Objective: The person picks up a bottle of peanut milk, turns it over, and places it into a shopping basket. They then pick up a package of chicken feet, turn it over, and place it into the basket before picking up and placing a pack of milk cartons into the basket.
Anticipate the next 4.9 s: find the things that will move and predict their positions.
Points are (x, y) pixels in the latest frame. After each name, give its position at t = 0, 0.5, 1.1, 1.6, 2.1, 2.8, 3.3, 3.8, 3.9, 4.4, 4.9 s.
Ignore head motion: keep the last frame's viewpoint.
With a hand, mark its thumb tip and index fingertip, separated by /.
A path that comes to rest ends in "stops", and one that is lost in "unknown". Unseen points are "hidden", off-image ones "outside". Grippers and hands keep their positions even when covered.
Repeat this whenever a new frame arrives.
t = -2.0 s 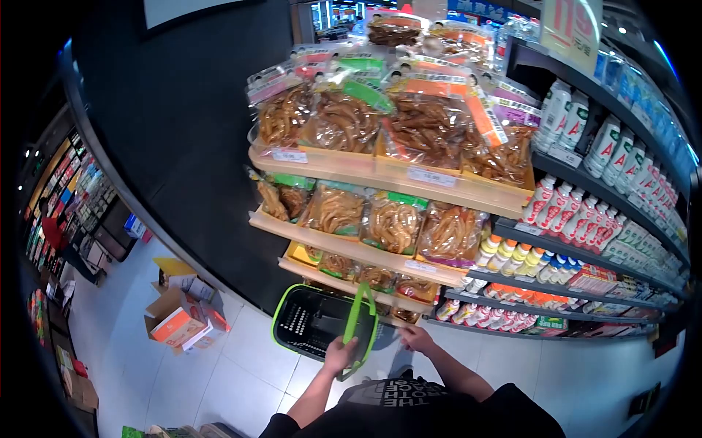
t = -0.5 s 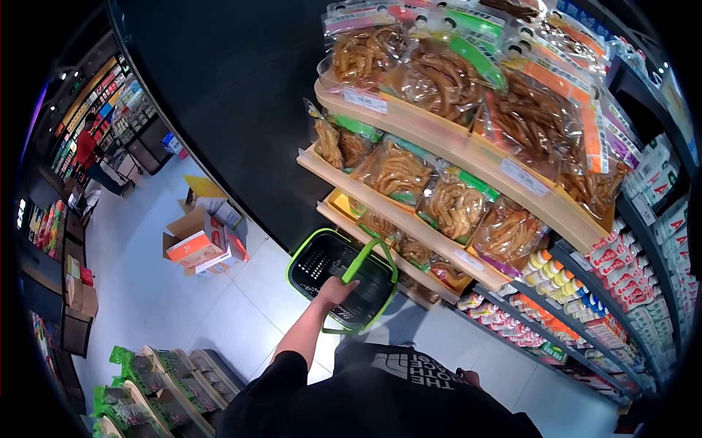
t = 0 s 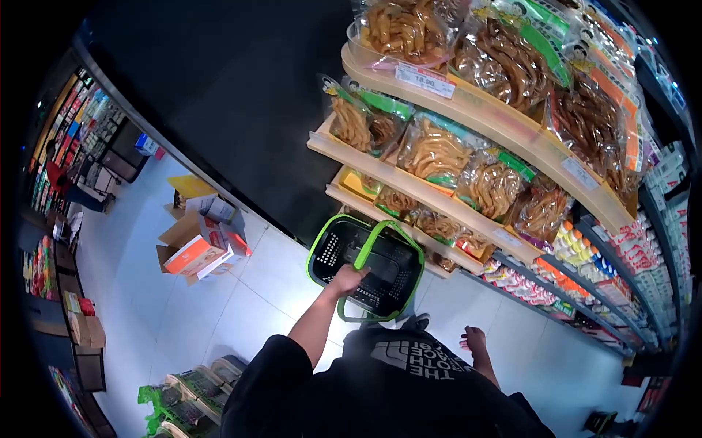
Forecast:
black shopping basket with green handle: (365, 266) (389, 276) (442, 319) (482, 328) (526, 326) (557, 358) (576, 363) (575, 347) (576, 346) (575, 349) (583, 351)
left hand: (368, 269)/(361, 279) (410, 289)/(400, 299) (476, 334)/(467, 345) (509, 347)/(501, 361) (543, 341)/(534, 355) (570, 356)/(560, 367) (590, 354)/(583, 365) (594, 341)/(584, 350) (594, 342)/(585, 350) (593, 354)/(590, 348) (600, 360)/(598, 358)
right hand: (467, 328)/(465, 330) (470, 371)/(467, 373) (498, 415)/(493, 416) (513, 421)/(508, 421) (552, 411)/(546, 412) (568, 415)/(564, 416) (573, 409)/(569, 410) (582, 402)/(581, 402) (588, 396)/(585, 397) (599, 370)/(595, 371) (609, 358)/(603, 358)

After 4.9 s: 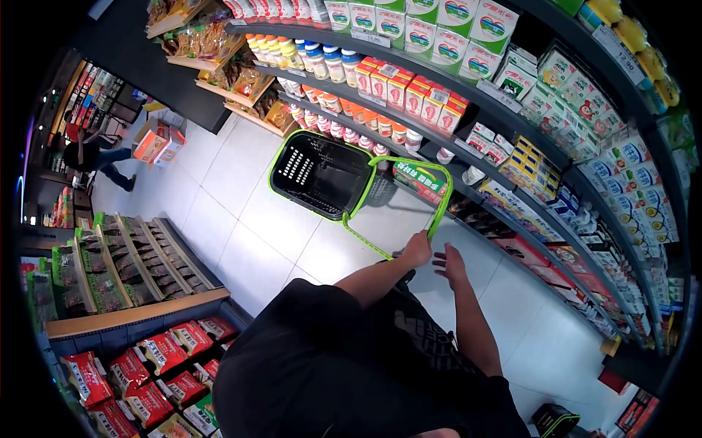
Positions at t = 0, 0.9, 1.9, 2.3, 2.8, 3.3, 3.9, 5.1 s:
black shopping basket with green handle: (322, 176) (334, 181) (365, 206) (376, 216) (378, 221) (376, 216) (378, 221) (383, 220)
left hand: (428, 243)/(426, 238) (423, 261)/(415, 256) (361, 267)/(358, 269) (359, 264)/(355, 266) (351, 251)/(349, 252) (318, 217)/(317, 220) (316, 212)/(317, 215) (343, 223)/(339, 224)
right hand: (448, 244)/(444, 247) (436, 222)/(432, 230) (493, 255)/(484, 269) (503, 264)/(496, 278) (510, 276)/(503, 292) (506, 292)/(501, 305) (496, 323)/(496, 327) (496, 325)/(493, 327)

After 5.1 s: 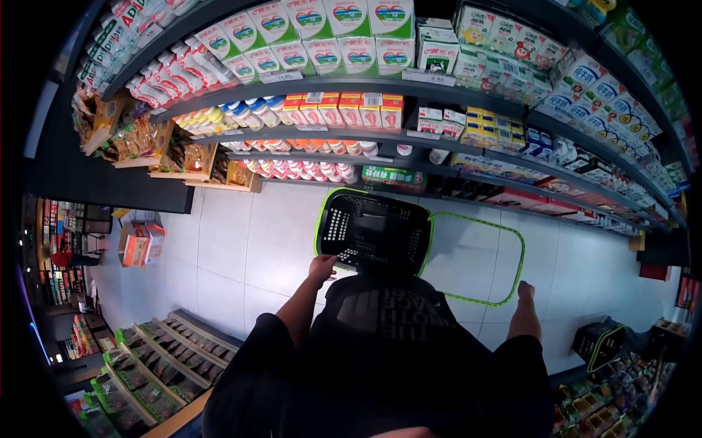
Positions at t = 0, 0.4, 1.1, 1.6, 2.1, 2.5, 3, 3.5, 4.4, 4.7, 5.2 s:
green and white milk carton six-pack: (242, 32) (242, 32) (242, 32) (242, 32) (242, 32) (242, 32) (242, 32) (245, 31) (268, 27) (268, 26) (261, 27)
left hand: (337, 257)/(334, 259) (336, 261)/(335, 262) (329, 269)/(329, 271) (317, 278)/(319, 279) (305, 246)/(305, 249) (311, 240)/(311, 242) (299, 244)/(300, 245) (222, 95)/(212, 83) (231, 71)/(215, 63) (234, 70)/(217, 62) (231, 67)/(212, 59)
right hand: (520, 282)/(518, 285) (510, 286)/(510, 291) (467, 297)/(466, 301) (464, 272)/(462, 275) (442, 284)/(441, 290) (437, 296)/(440, 289) (401, 201)/(410, 193) (216, 56)/(203, 30) (222, 46)/(230, 11) (228, 47)/(227, 19) (223, 52)/(205, 23)

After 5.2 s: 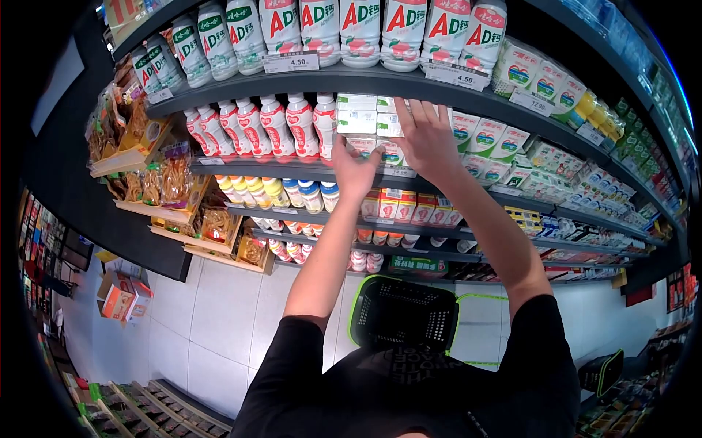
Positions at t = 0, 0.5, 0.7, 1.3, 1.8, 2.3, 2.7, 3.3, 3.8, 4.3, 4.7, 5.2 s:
green and white milk carton six-pack: (394, 117) (393, 121) (393, 134) (400, 193) (431, 230) (461, 272) (474, 283) (477, 278) (471, 260) (468, 266) (458, 271) (445, 273)
left hand: (379, 150)/(347, 131) (370, 141)/(345, 127) (363, 146)/(344, 132) (366, 186)/(329, 133) (394, 256)/(375, 201) (441, 315)/(405, 245) (470, 329)/(422, 261) (491, 363)/(449, 257) (499, 329)/(494, 283) (506, 321)/(479, 265) (495, 319)/(469, 265) (474, 322)/(474, 274)
right hand: (399, 137)/(403, 99) (409, 150)/(405, 124) (420, 164)/(420, 127) (448, 208)/(449, 151) (497, 258)/(501, 185) (530, 263)/(516, 231) (546, 270)/(528, 242) (544, 271)/(524, 259) (516, 282)/(484, 283) (508, 283)/(468, 301) (506, 287)/(468, 304) (508, 289)/(476, 291)

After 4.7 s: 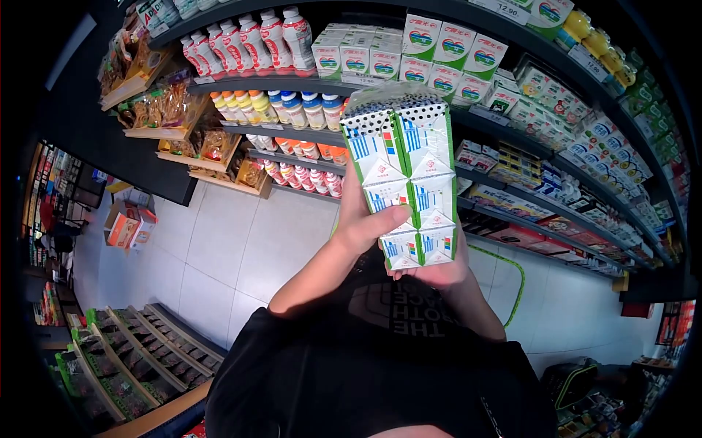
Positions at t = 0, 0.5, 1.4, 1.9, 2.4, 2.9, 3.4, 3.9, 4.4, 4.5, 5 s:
green and white milk carton six-pack: (401, 175) (385, 175) (389, 181) (391, 182) (407, 170) (420, 188) (412, 189) (406, 190) (400, 212) (397, 213) (363, 200)
left hand: (402, 212)/(389, 150) (371, 208)/(391, 159) (383, 217)/(396, 164) (389, 223)/(397, 165) (369, 210)/(381, 171) (290, 214)/(373, 168) (314, 187)/(387, 167) (303, 197)/(374, 171) (344, 188)/(400, 190) (343, 193)/(391, 191) (335, 240)/(357, 190)
right hand: (450, 197)/(393, 204) (450, 197)/(406, 190) (456, 203)/(401, 202) (454, 205)/(406, 193) (482, 181)/(451, 164) (498, 177)/(480, 150) (528, 164)/(486, 140) (523, 166)/(477, 142) (527, 201)/(492, 146) (514, 185)/(490, 139) (428, 198)/(403, 205)

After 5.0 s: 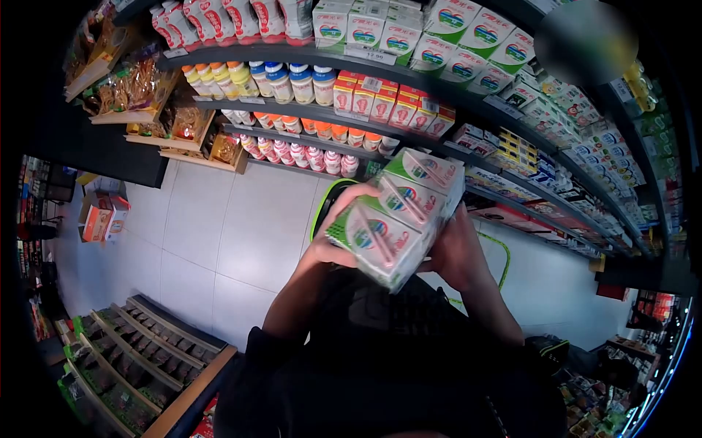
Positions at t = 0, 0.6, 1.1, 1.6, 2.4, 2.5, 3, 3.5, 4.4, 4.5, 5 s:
green and white milk carton six-pack: (397, 217) (354, 207) (337, 213) (339, 205) (345, 219) (346, 219) (343, 217) (344, 217) (352, 223) stops
left hand: (357, 256)/(376, 192) (335, 255)/(324, 242) (322, 243)/(310, 231) (329, 256)/(317, 244) (319, 230)/(311, 227) (319, 230)/(311, 228) (319, 231)/(312, 229) (319, 232)/(312, 229) (318, 249)/(301, 236) (314, 255)/(296, 242) (293, 225)/(292, 224)
right hand: (455, 205)/(421, 206) (358, 212)/(378, 215) (336, 219)/(353, 220) (376, 244)/(389, 238) (341, 223)/(358, 222) (342, 224)/(360, 222) (341, 219)/(359, 218) (338, 218)/(359, 213) (370, 245)/(371, 245) (380, 251)/(381, 250) (410, 279)/(410, 279)

